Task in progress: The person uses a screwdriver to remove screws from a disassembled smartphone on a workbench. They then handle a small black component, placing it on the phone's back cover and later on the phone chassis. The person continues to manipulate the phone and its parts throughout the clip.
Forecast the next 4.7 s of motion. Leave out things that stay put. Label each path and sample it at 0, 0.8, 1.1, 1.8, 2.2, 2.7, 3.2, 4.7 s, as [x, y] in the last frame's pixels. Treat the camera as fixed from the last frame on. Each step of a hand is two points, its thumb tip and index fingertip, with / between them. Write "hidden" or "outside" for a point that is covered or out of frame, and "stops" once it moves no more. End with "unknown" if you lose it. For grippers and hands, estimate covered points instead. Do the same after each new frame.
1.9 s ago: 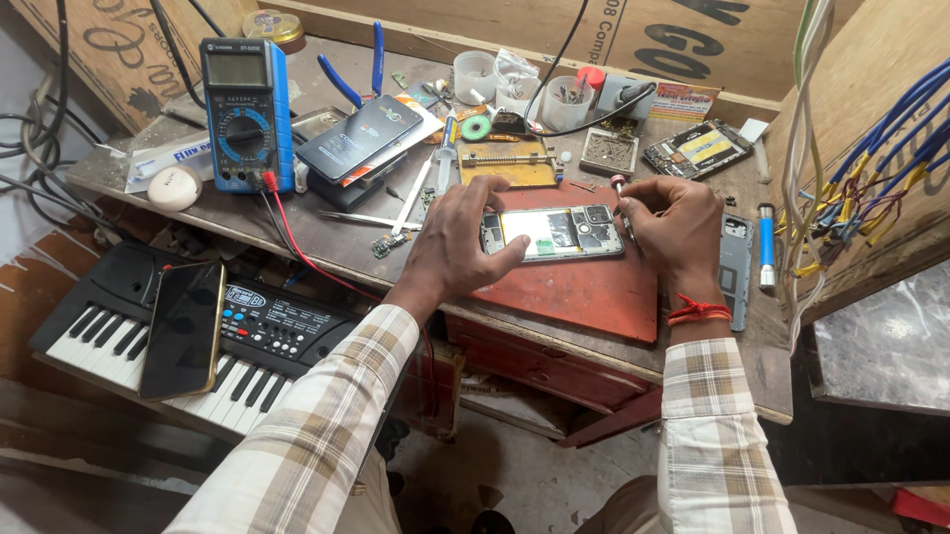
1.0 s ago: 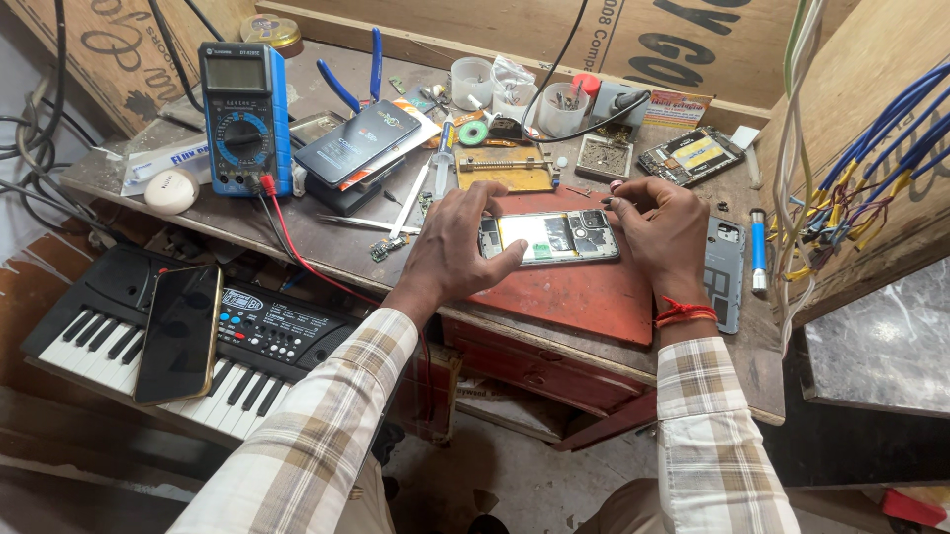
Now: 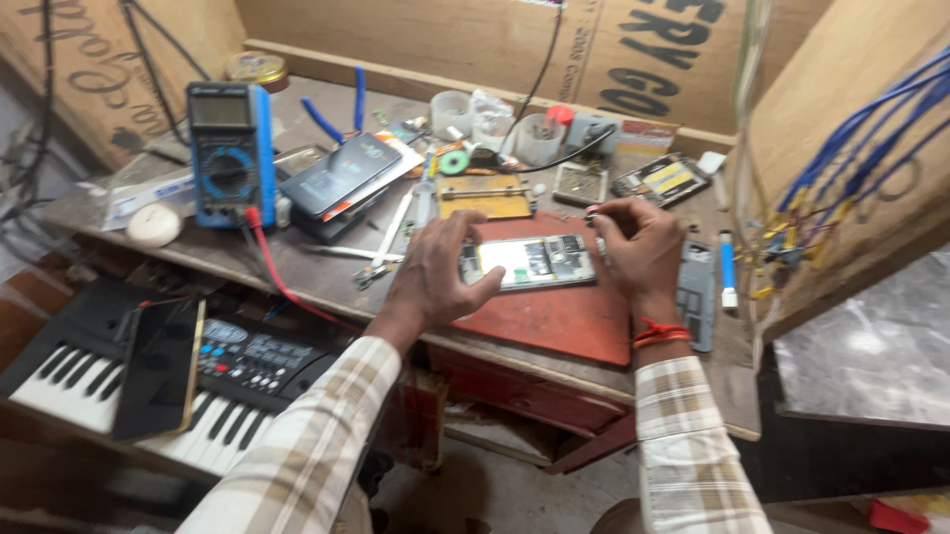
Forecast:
small black phone component: [589, 220] [570, 213] [558, 221] stops
left hand: [497, 273]/[480, 223] [497, 265]/[490, 209] [547, 253]/[544, 214] [553, 239]/[548, 228] [547, 232]/[542, 226] [552, 237]/[544, 228] [546, 228]/[545, 222] [539, 220]/[542, 221]
right hand: [600, 215]/[599, 210] [580, 214]/[579, 208] [567, 223]/[567, 215] [565, 225]/[560, 217] [562, 225]/[558, 218] [565, 222]/[563, 214] [564, 223]/[562, 215] [564, 220]/[557, 209]

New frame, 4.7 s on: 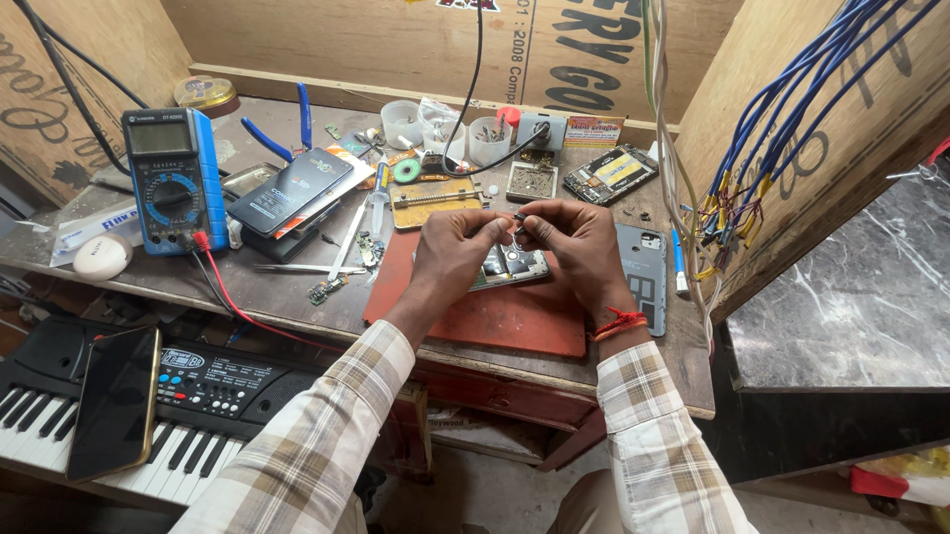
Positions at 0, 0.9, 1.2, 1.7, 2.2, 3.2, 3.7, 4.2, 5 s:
small black phone component: [518, 220] [520, 221] [518, 223] [528, 214] [524, 221] [529, 221] [526, 227] [524, 225] [537, 211]
left hand: [504, 223]/[508, 224] [522, 233]/[517, 222] [519, 234]/[519, 227] [521, 217]/[522, 212] [518, 212]/[519, 209] [524, 228]/[523, 222] [522, 233]/[521, 235] [519, 231]/[517, 228] [523, 218]/[525, 212]
right hand: [529, 221]/[522, 211] [531, 227]/[528, 215] [530, 232]/[527, 221] [538, 218]/[534, 209] [528, 228]/[523, 206] [529, 227]/[530, 213] [528, 234]/[526, 219] [527, 229]/[525, 216] [546, 214]/[543, 205]

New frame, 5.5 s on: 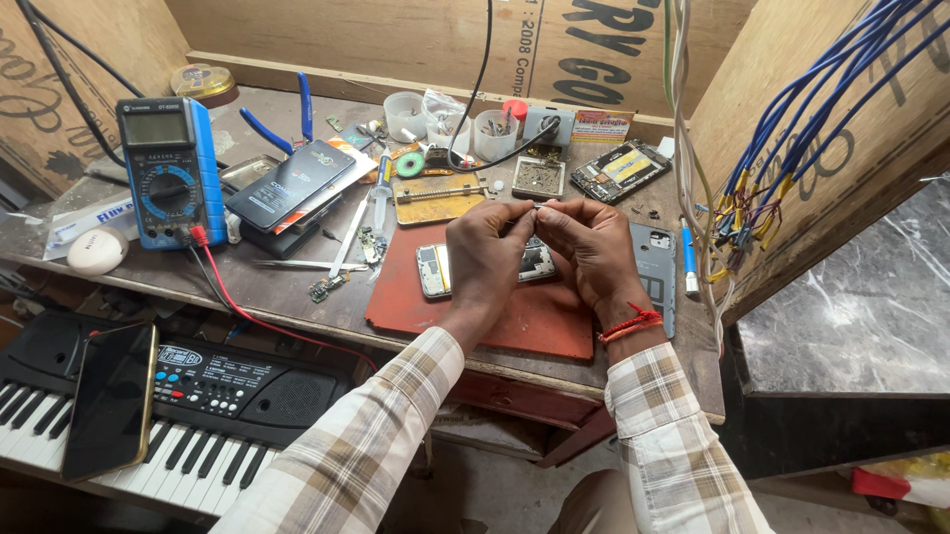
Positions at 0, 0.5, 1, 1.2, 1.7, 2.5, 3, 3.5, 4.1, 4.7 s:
small black phone component: [537, 206] [539, 218] hidden hidden hidden hidden [526, 197] [552, 215] [555, 224] [555, 224]
left hand: [535, 212]/[531, 203] [524, 210]/[526, 204] [612, 202]/[606, 205] [621, 227]/[622, 233] [621, 257]/[621, 260] [660, 262]/[666, 259] [503, 200]/[500, 193] [426, 237]/[418, 231] [446, 236]/[431, 237] [451, 234]/[437, 236]
right hand: [550, 213]/[549, 207] [533, 226]/[539, 212] [499, 281]/[501, 269] [483, 274]/[483, 261] [477, 267]/[482, 254] [482, 264]/[489, 256] [540, 206]/[544, 194] [549, 224]/[546, 203] [560, 226]/[559, 212] [558, 228]/[558, 218]

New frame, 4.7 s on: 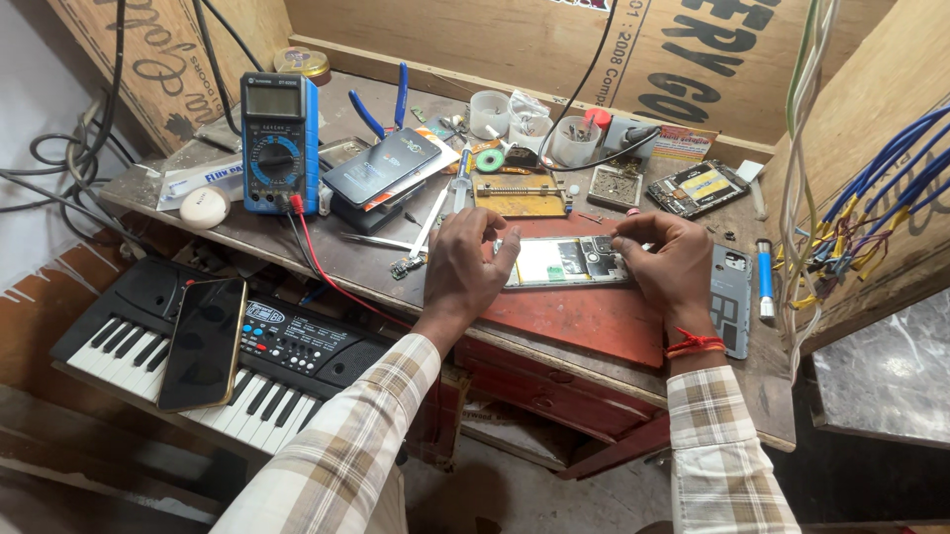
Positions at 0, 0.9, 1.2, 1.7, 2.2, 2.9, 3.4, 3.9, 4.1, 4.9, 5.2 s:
small black phone component: [616, 236] [626, 245] [628, 251] [628, 253] [629, 251] [638, 248] [634, 261] [633, 270] [634, 273] [640, 286] [640, 286]
right hand: [619, 240]/[620, 230] [638, 243]/[637, 232] [640, 245]/[631, 235] [638, 244]/[629, 237] [641, 241]/[632, 233] [651, 241]/[650, 232] [647, 252]/[643, 250] [649, 249]/[649, 245] [647, 252]/[646, 248] [674, 284]/[677, 275] [648, 294]/[664, 284]

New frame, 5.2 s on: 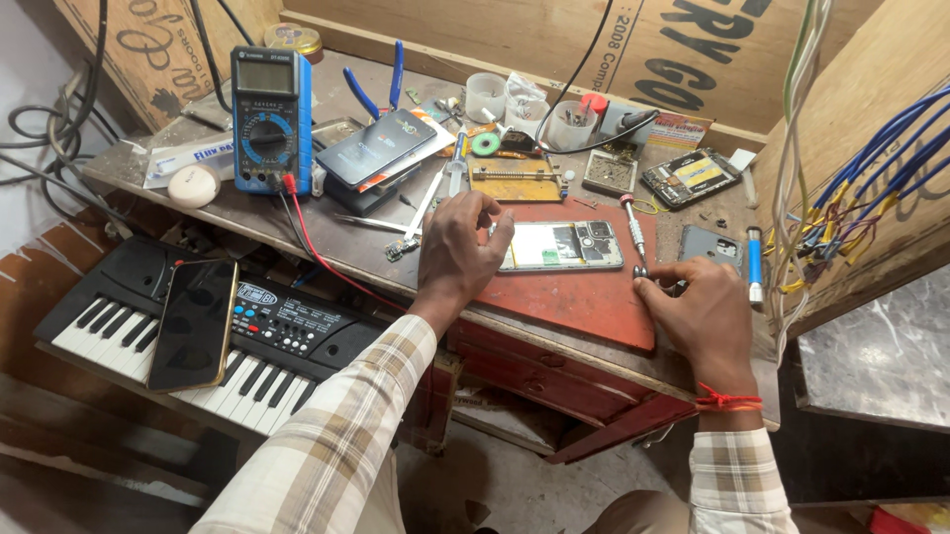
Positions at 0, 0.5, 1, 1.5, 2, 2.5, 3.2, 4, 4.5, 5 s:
right hand: [639, 282]/[655, 272] [642, 281]/[653, 274] [647, 279]/[657, 284] [712, 262]/[714, 261] [702, 267]/[701, 261] [633, 273]/[648, 274] [629, 279]/[644, 284] [703, 273]/[701, 266] [643, 265]/[644, 255] [618, 283]/[632, 271]

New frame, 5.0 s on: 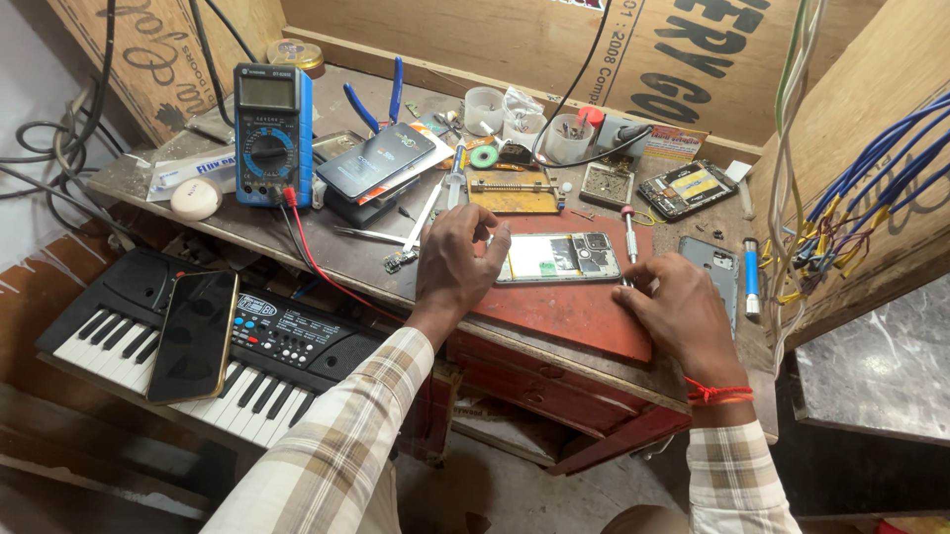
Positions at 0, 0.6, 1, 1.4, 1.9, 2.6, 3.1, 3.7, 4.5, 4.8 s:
silver precision screwdriver with red cap: [631, 240] [620, 241] [638, 244] [672, 245] hidden hidden hidden hidden hidden hidden
small black phone component: [626, 282] [643, 294] [649, 290] [653, 290] [604, 224] [590, 225] [591, 215] [585, 225] [587, 227] [596, 228]
right hand: [617, 293]/[631, 281] [630, 295]/[632, 287] [636, 294]/[634, 281] [641, 292]/[634, 283] [608, 222]/[609, 212] [597, 223]/[597, 212] [599, 215]/[595, 200] [591, 225]/[590, 215] [593, 228]/[591, 216] [605, 224]/[607, 215]

